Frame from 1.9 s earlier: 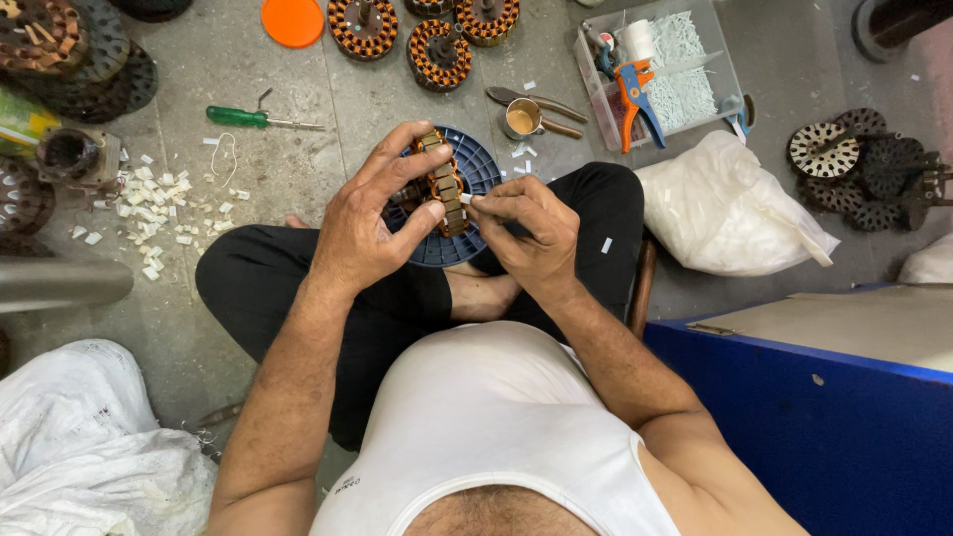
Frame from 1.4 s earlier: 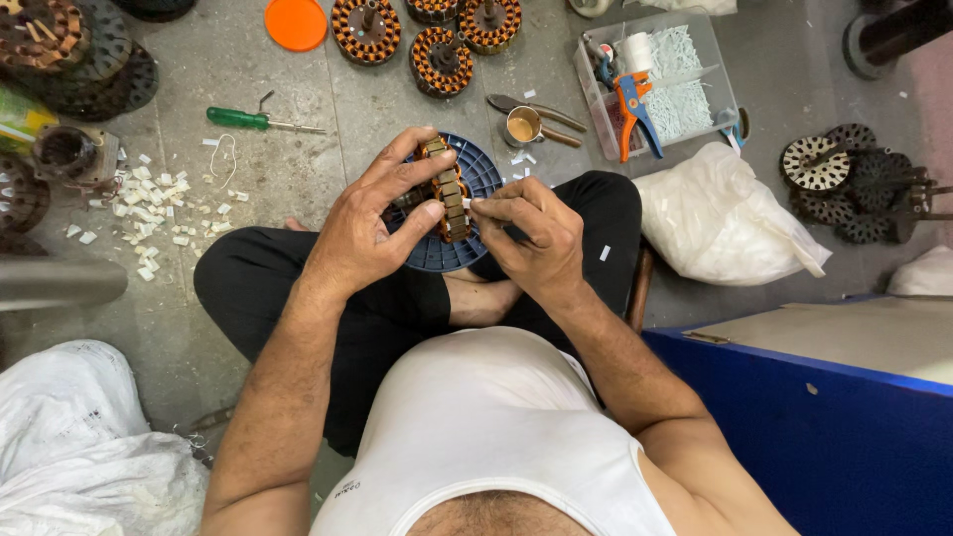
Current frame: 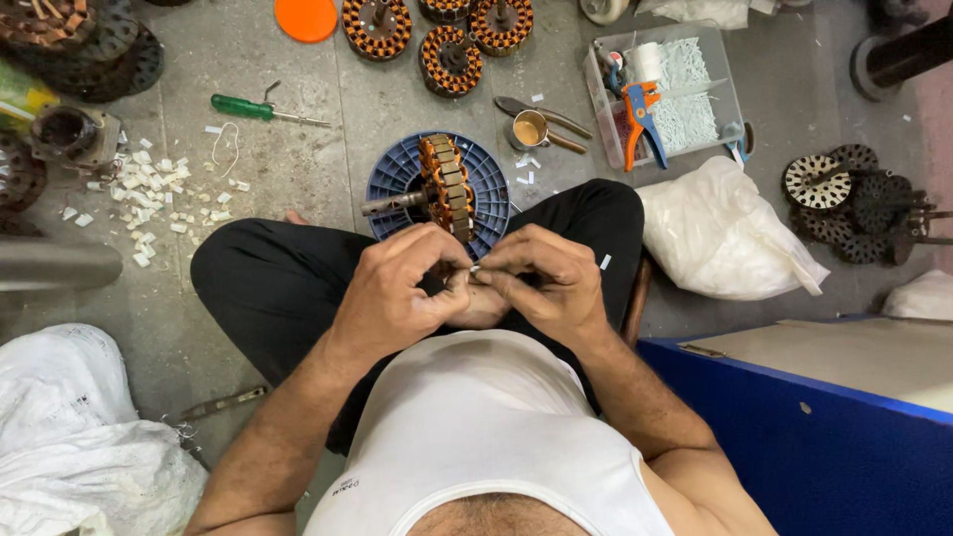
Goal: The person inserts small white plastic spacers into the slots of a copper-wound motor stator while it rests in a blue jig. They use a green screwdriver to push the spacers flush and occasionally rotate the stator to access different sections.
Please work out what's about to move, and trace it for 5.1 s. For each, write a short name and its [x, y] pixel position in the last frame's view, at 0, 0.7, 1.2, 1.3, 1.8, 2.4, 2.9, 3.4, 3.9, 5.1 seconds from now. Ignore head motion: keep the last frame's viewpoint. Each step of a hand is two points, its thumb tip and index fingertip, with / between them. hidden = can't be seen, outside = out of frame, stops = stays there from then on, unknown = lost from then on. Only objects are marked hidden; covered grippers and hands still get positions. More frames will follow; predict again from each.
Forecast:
small white plastic spacer: [475, 270] [482, 207] [478, 205] [475, 203] [472, 206] hidden hidden hidden hidden hidden
left hand: [462, 277]/[456, 263] [446, 220]/[444, 148] [447, 220]/[448, 150] [448, 218]/[448, 149] [445, 219]/[446, 159] [445, 220]/[449, 163] [441, 225]/[445, 163] [440, 227]/[443, 165] [442, 230]/[441, 166] [426, 207]/[431, 157]
right hand: [484, 276]/[490, 260] [488, 221]/[492, 203] [482, 218]/[491, 199] [481, 216]/[489, 201] [483, 217]/[485, 201] [479, 215]/[478, 201] [477, 217]/[478, 203] [476, 218]/[477, 203] [473, 219]/[472, 205] [490, 190]/[492, 177]

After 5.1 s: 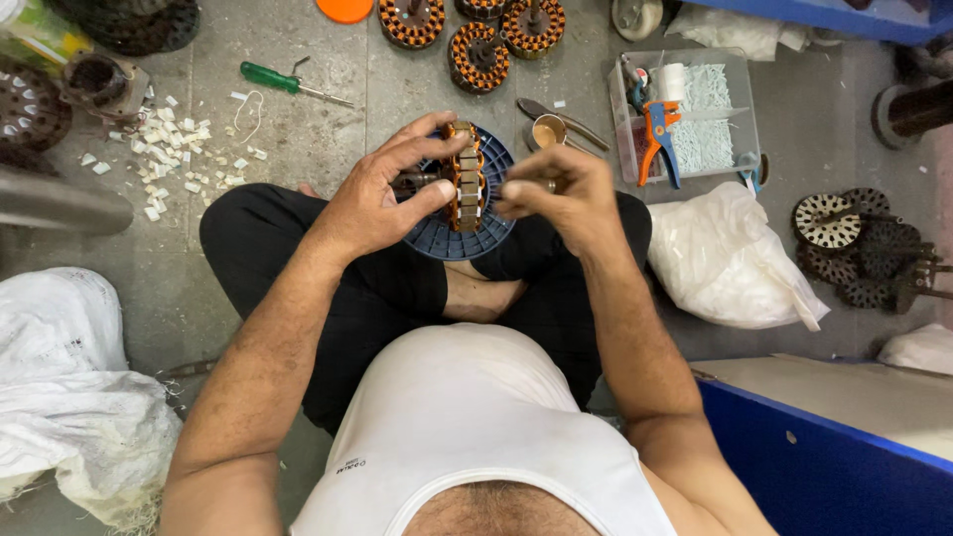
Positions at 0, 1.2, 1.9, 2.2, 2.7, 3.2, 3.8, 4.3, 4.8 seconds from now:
green-handled screwdriver: hidden hidden [592, 199] [564, 206] [544, 216] [561, 207] [553, 218] [551, 190] [487, 190]
left hand: [449, 193]/[461, 144] [473, 222]/[461, 120] [470, 207]/[475, 141] [463, 202]/[471, 144] [461, 199]/[472, 147] [459, 198]/[469, 150] [454, 202]/[468, 155] [476, 236]/[468, 149] [478, 231]/[453, 167]
right hand: [513, 186]/[517, 172] [502, 187]/[513, 180] [555, 201]/[592, 183] [519, 207]/[569, 183] [504, 204]/[552, 193] [515, 203]/[563, 188] [510, 209]/[551, 197] [502, 193]/[547, 168] [466, 193]/[481, 163]

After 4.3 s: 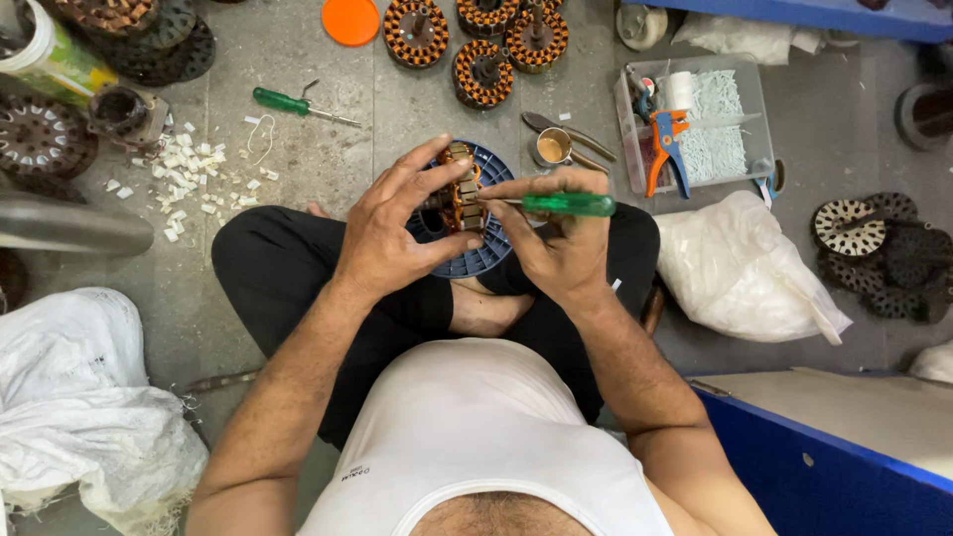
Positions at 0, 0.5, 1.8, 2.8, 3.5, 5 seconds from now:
copper-wound motor stator: [462, 188] [457, 189] [467, 195] [465, 196] [483, 179] [478, 196]
small white plastic spacer: [615, 284] [615, 284] [615, 284] [615, 284] [629, 279] [523, 286]
green-handled screwdriver: [548, 203] [484, 205] [555, 213] [557, 193] [589, 340] [589, 340]
left hand: [477, 249]/[466, 165] [479, 244]/[452, 183] [488, 256]/[438, 221] [486, 252]/[460, 216] [492, 210]/[459, 172] [515, 299]/[513, 287]
right hand: [500, 207]/[543, 182] [464, 208]/[476, 179] [503, 206]/[535, 187] [508, 202]/[547, 173] [624, 292]/[638, 277] [536, 297]/[535, 282]

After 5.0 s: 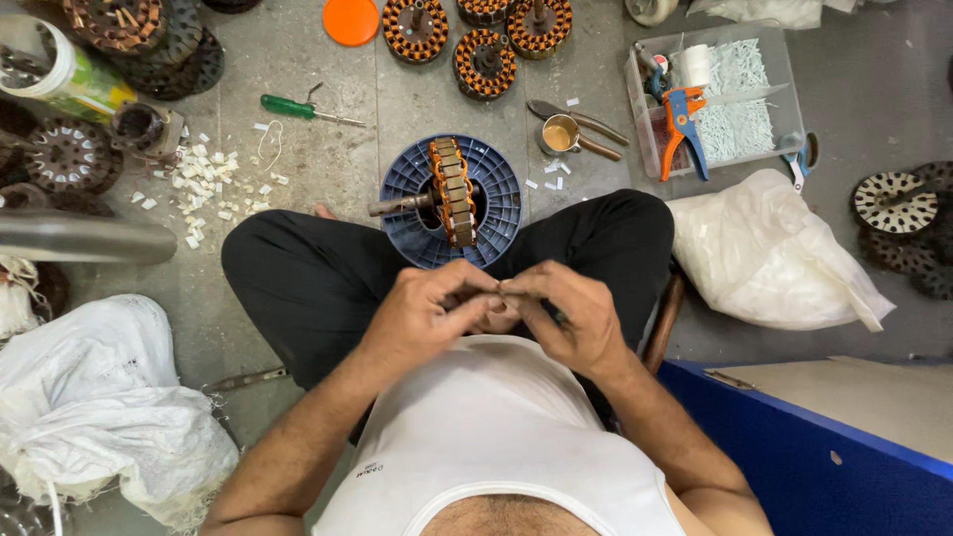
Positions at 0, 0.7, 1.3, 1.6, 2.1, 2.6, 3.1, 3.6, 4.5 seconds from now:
small white plastic spacer: [499, 287] [484, 206] [473, 203] [470, 204] [471, 207] hidden hidden hidden hidden
left hand: [493, 300]/[491, 289] [452, 218]/[455, 152] [450, 213]/[450, 154] [449, 216]/[450, 157] [452, 218]/[453, 160] [453, 219]/[455, 162] [450, 222]/[451, 169] stops
right hand: [517, 298]/[513, 283] [498, 220]/[500, 201] [490, 216]/[493, 199] [490, 218]/[490, 201] [490, 214]/[492, 196] [492, 213]/[494, 199] [484, 215]/[490, 201] stops

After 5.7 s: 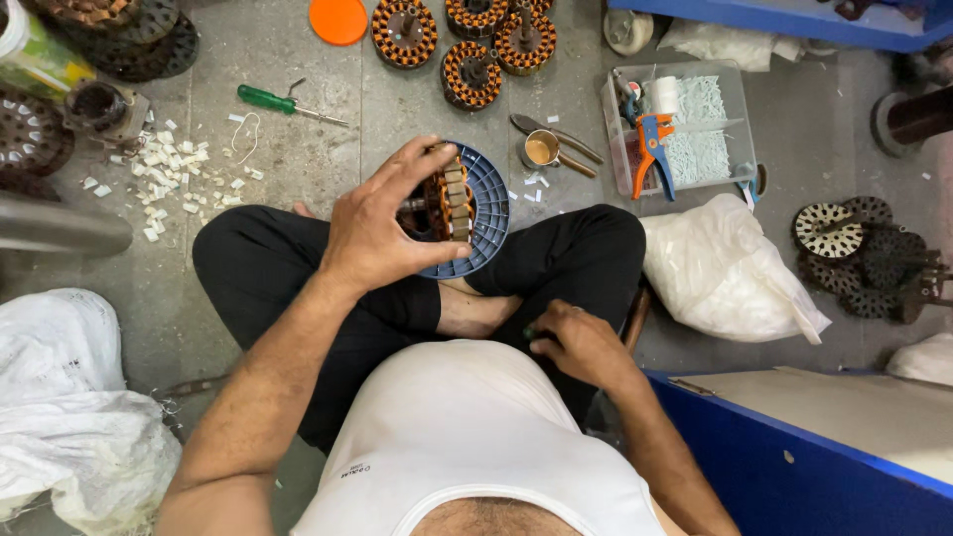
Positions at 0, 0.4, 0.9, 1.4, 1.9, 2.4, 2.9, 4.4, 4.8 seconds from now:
green-handled screwdriver: [536, 333] [566, 250] [559, 234] [542, 245] [542, 232] [552, 248] [562, 240] [531, 223] [544, 190]
left hand: [465, 257]/[451, 149] [458, 244]/[457, 158] [445, 230]/[456, 161] [449, 228]/[457, 161] [450, 225]/[456, 165] [444, 226]/[451, 168] [441, 231]/[446, 165] [468, 253]/[441, 221] [465, 255]/[440, 218]
right hand: [535, 344]/[533, 325] [552, 259]/[575, 226] [522, 235]/[570, 216] [501, 236]/[546, 223] [501, 228]/[543, 217] [507, 233]/[547, 232] [509, 229]/[556, 222] [488, 211]/[518, 196] [498, 202]/[531, 172]

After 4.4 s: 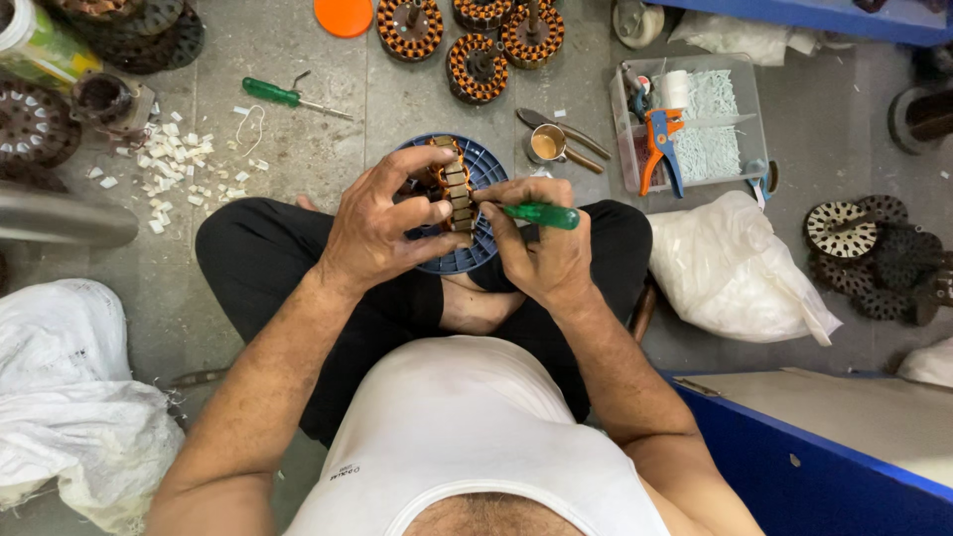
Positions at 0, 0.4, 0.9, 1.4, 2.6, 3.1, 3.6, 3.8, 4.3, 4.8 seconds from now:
green-handled screwdriver: [527, 213] [542, 180] [542, 200] [518, 168] [521, 188] stops
small steel cup of tea: [546, 143] [546, 143] [546, 143] [546, 143] [583, 107] [634, 240] [603, 475] [611, 474] [646, 436] [689, 402]
left hand: [467, 245]/[439, 213] [464, 248]/[438, 209] [464, 243]/[441, 206] [462, 248]/[440, 191] [364, 149]/[361, 140] [367, 153]/[360, 142] [370, 154]/[363, 141] [369, 155]/[362, 142] [363, 151]/[356, 136] [355, 149]/[350, 135]
right hand: [486, 203]/[516, 187] [497, 193]/[529, 164] [492, 198]/[525, 177] [533, 193]/[527, 172] [590, 133]/[599, 124] [703, 267]/[727, 239] [834, 458]/[875, 421] [837, 467]/[883, 446] [881, 429]/[925, 412] [942, 377]/outside

